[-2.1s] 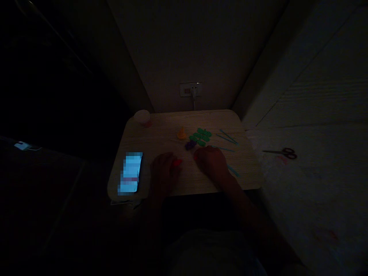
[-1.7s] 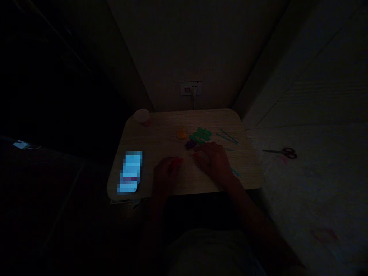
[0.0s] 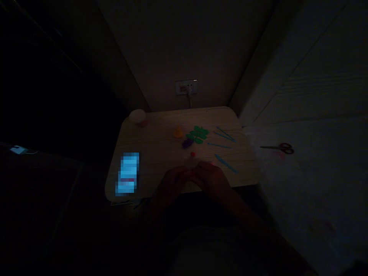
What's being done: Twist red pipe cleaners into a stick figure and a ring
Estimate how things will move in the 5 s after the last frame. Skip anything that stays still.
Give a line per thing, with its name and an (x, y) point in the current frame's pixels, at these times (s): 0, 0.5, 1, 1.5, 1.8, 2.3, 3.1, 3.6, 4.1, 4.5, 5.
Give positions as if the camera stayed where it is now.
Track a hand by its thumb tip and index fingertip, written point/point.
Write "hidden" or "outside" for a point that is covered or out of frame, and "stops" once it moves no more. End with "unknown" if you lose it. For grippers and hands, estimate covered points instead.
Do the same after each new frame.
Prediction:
thick red clay piece: (185, 175) (184, 174) (183, 176) (166, 156) (166, 155) (163, 156) stops
thin red clay strip: hidden hidden hidden (207, 156) (198, 163) (187, 172) (189, 171) (188, 167) stops
pink clay piece: (213, 163) (213, 163) (213, 163) hidden hidden hidden hidden (216, 167) (202, 148) (204, 148) (205, 145)
left hand: (190, 171)/(189, 180) (189, 170)/(188, 178) (189, 174)/(186, 182) (167, 154)/(169, 153) (170, 162)/(169, 150) (183, 189)/(188, 174) (191, 172)/(190, 171) (186, 168)/(191, 169) (187, 168)/(189, 169) (185, 166)/(191, 170) (190, 167)/(192, 166)
right hand: (187, 175)/(192, 178) (189, 174)/(190, 183) (185, 179)/(196, 191) (207, 156)/(200, 156) (189, 171)/(185, 166) (191, 175)/(187, 170) (193, 171)/(190, 166) (215, 168)/(214, 167) (203, 147)/(196, 144) (204, 150)/(200, 146) (206, 147)/(203, 143)

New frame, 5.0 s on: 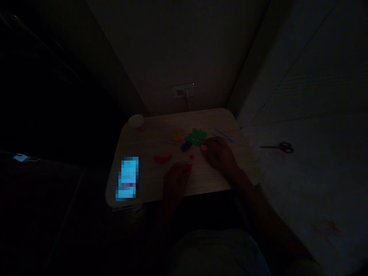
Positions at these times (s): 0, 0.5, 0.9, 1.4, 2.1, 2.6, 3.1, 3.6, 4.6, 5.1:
left hand: (190, 170)/(192, 169) (192, 173)/(190, 175) (190, 173)/(189, 176) (190, 173)/(189, 175) (190, 173)/(189, 175) (191, 173)/(192, 174) (194, 172)/(191, 170) (193, 173)/(193, 175) (197, 164)/(193, 149) unknown
right hand: (205, 149)/(202, 145) (204, 149)/(202, 148) (207, 151)/(203, 148) (206, 148)/(204, 151) (206, 149)/(206, 150) (207, 150)/(207, 146) (192, 172)/(192, 172) (191, 174)/(193, 175) (171, 205)/(185, 156) (210, 160)/(194, 130)

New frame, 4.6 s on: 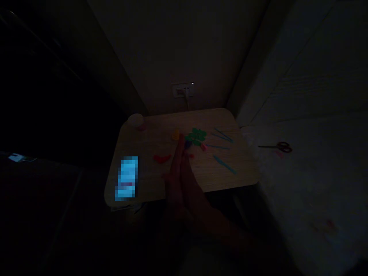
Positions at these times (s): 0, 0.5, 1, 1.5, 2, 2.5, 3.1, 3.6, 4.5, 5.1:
thin red clay strip: hidden hidden hidden hidden (188, 170) (190, 163) (187, 169) (187, 171) (197, 162) (193, 160)
right hand: (171, 204)/(185, 156) (210, 159)/(194, 129) unknown

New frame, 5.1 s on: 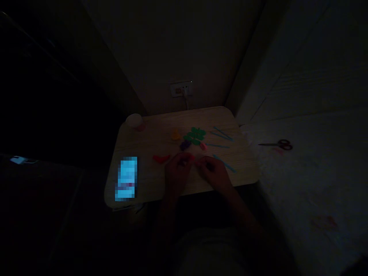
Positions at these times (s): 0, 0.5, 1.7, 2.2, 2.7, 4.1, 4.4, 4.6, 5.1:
thin red clay strip: hidden hidden hidden hidden hidden (222, 143) (198, 157) (196, 164) (190, 171)
left hand: (192, 159)/(191, 156) (194, 162)/(194, 158) (189, 156)/(191, 152) (189, 157)/(190, 151) (161, 161)/(163, 157) (166, 159)/(168, 160) (169, 160)/(167, 151) (171, 161)/(170, 154) (194, 172)/(188, 177)
right hand: (197, 163)/(197, 168) (197, 163)/(198, 167) (197, 169)/(196, 166) (193, 169)/(196, 167) (211, 157)/(209, 156) (222, 144)/(219, 144) (200, 161)/(196, 157) (198, 161)/(193, 165) (189, 176)/(186, 177)

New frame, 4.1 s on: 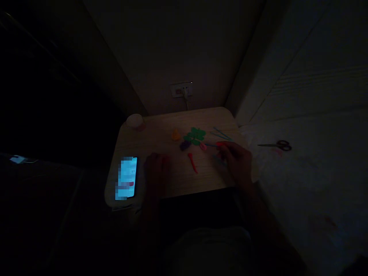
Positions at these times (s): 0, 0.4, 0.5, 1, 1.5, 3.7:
thin red clay strip: (221, 143) (198, 157) (196, 164) (190, 171) (194, 165) hidden
left hand: (166, 159)/(168, 160) (169, 160)/(167, 151) (171, 161)/(170, 154) (193, 172)/(187, 177) (192, 168)/(191, 169) (193, 151)/(192, 143)
right hand: (222, 145)/(218, 144) (200, 161)/(195, 158) (198, 161)/(193, 165) (188, 176)/(185, 177) (195, 165)/(193, 171) (157, 173)/(168, 140)

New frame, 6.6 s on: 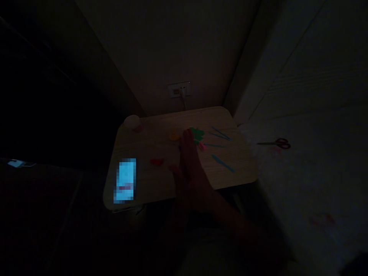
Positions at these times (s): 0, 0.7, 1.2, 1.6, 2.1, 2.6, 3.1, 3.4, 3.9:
thin red clay strip: hidden (182, 166) (188, 162) (191, 159) (194, 161) stops
right hand: (168, 171)/(183, 134) (229, 137)/(213, 133) (188, 169)/(188, 160) (194, 163)/(190, 160) (200, 162)/(197, 160) (199, 161)/(195, 159) (201, 160)/(197, 159) (199, 162)/(196, 160) (194, 162)/(192, 158)

